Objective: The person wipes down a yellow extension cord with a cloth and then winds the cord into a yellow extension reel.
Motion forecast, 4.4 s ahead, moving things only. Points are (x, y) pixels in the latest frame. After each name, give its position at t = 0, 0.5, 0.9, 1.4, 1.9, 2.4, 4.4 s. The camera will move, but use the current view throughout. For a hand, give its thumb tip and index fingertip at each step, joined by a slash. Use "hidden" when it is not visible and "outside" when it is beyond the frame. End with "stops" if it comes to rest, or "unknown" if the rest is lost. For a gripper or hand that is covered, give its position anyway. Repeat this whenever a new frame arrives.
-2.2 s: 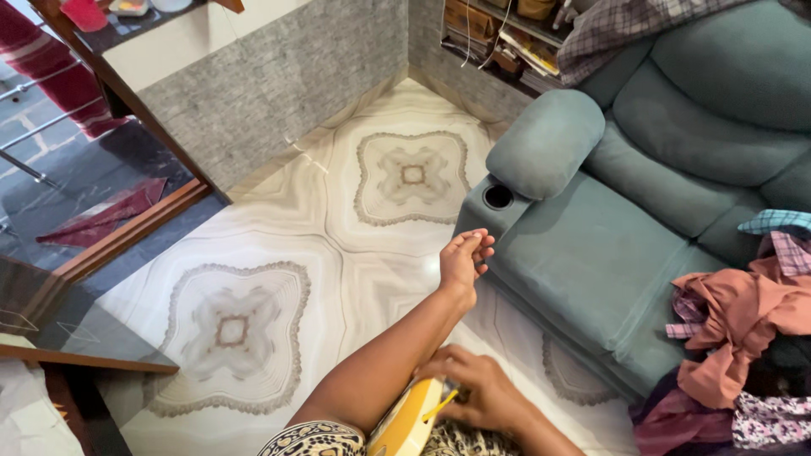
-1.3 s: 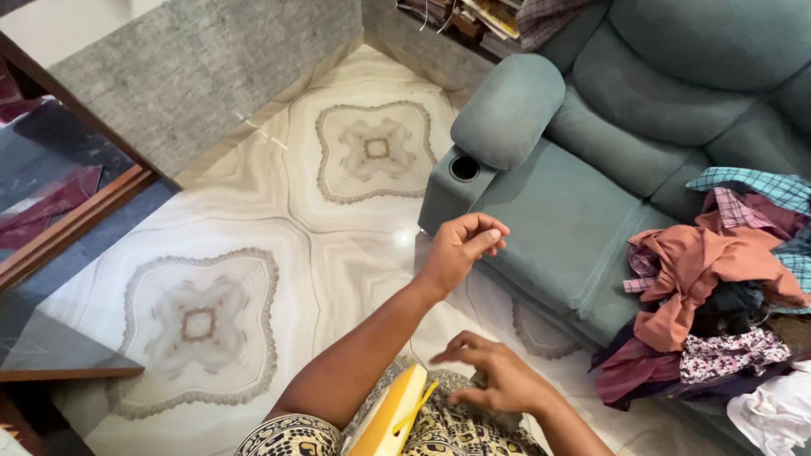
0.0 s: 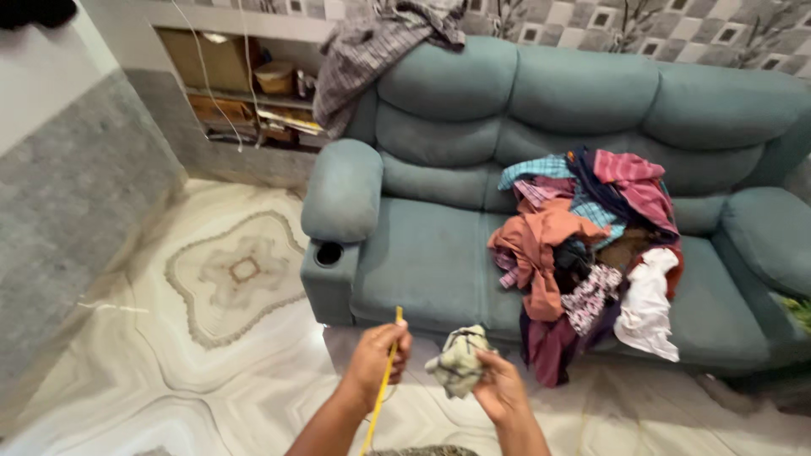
yellow extension cord: (385, 377) (413, 362) (365, 446) (374, 390) (375, 400) (386, 411) (367, 397)
beige checked cloth: (461, 360) (379, 400) (401, 361) (425, 355) (394, 391) (415, 353) (381, 364)
left hand: (402, 323)/(400, 349) (428, 321)/(421, 350) (380, 313)/(382, 342) (351, 409)/(331, 451) (376, 408)/(351, 449) (403, 357)/(385, 401) (357, 448)/outside
right hand: (515, 337)/(503, 326) (411, 435)/(402, 418) (409, 383)/(399, 376) (446, 355)/(432, 335) (405, 370)/(400, 364) (438, 351)/(431, 338) (412, 351)/(398, 335)

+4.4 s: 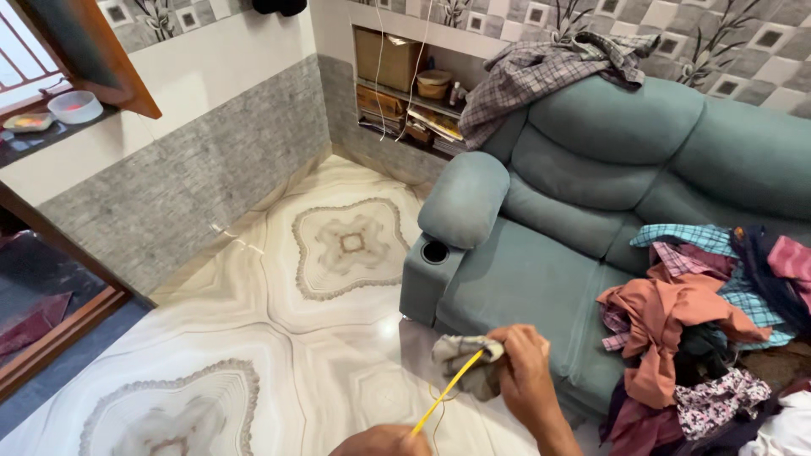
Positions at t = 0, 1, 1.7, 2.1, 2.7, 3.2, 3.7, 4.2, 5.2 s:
yellow extension cord: (447, 389) (449, 435) (474, 368) (464, 371) (462, 366) (485, 384) (507, 390) (484, 405) (520, 401)
beige checked cloth: (468, 362) (481, 415) (512, 360) (482, 381) (480, 370) (484, 372) (514, 393) (488, 395) (563, 416)
left hand: (429, 432)/(422, 455) (470, 400)/(464, 413) (450, 388)/(447, 401) (447, 385)/(443, 398) (438, 379)/(433, 392) (475, 387)/(464, 398) (496, 392)/(491, 403) (477, 400)/(473, 412) (491, 405)/(487, 412)
right hand: (500, 360)/(490, 340) (490, 392)/(486, 376) (521, 366)/(516, 347) (497, 362)/(491, 349) (499, 358)/(497, 345) (513, 378)/(513, 364) (526, 389)/(531, 375) (508, 401)/(509, 390) (572, 420)/(578, 408)

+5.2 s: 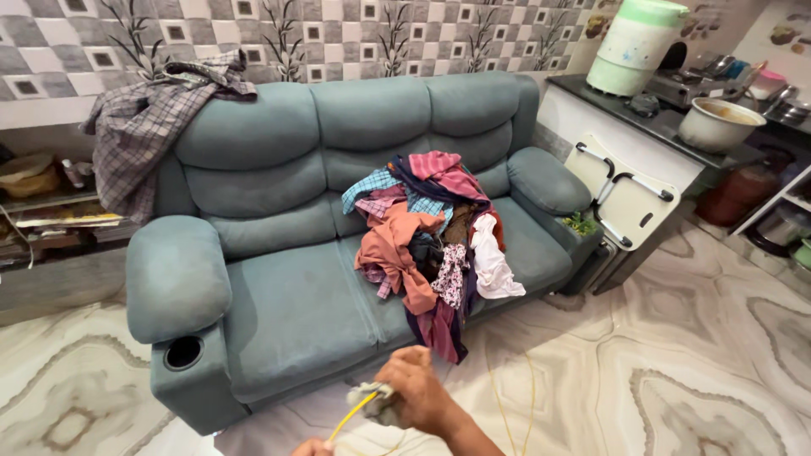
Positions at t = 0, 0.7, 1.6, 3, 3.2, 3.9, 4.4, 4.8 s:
yellow extension cord: (350, 414) (334, 435) (330, 438) (337, 425) (336, 423) (331, 413) (319, 444) (343, 421)
beige checked cloth: (375, 402) (337, 442) (343, 452) (366, 421) (360, 415) (376, 404) outside (385, 425)
left hand: (338, 435)/(339, 444) (333, 441)/outside (323, 449)/outside outside (318, 453)/outside outside (323, 447)/outside (313, 451)/outside
right hand: (382, 397)/(379, 386) (346, 432)/(341, 419) (348, 422)/(340, 412) (376, 396)/(365, 389) (366, 404)/(355, 392) (378, 388)/(374, 381) (318, 454)/(331, 442) (372, 400)/(379, 397)

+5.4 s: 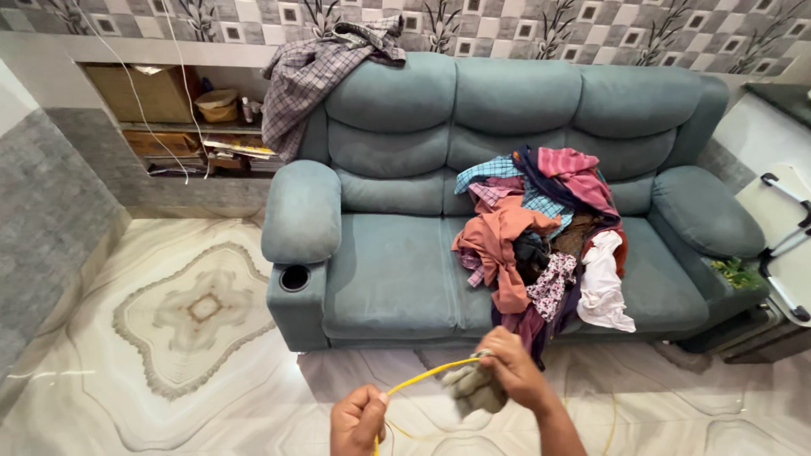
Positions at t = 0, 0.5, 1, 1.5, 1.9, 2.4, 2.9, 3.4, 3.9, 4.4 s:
yellow extension cord: (428, 372) (449, 331) (414, 252) (322, 157) (291, 123) (250, 117) (225, 105) (189, 113) (227, 118) (261, 153)
beige checked cloth: (475, 386) (521, 309) (469, 202) (353, 96) (315, 87) (293, 144) (321, 90) (202, 83) (253, 116) (276, 150)
left hand: (386, 397)/(383, 416) (382, 370)/(381, 386) (357, 327)/(355, 335) (299, 244)/(300, 247) (253, 196)/(271, 195) (234, 148)/(230, 141) (201, 127)/(202, 125) (208, 121)/(208, 113) (215, 127)/(213, 123) (251, 173)/(256, 167)
right hand: (476, 359)/(478, 361) (539, 297)/(535, 289) (487, 183)/(483, 179) (365, 79)/(360, 72) (320, 67)/(318, 64) (298, 120)/(299, 123) (336, 80)/(330, 81) (212, 97)/(199, 76) (265, 112)/(259, 102) (287, 140)/(289, 135)

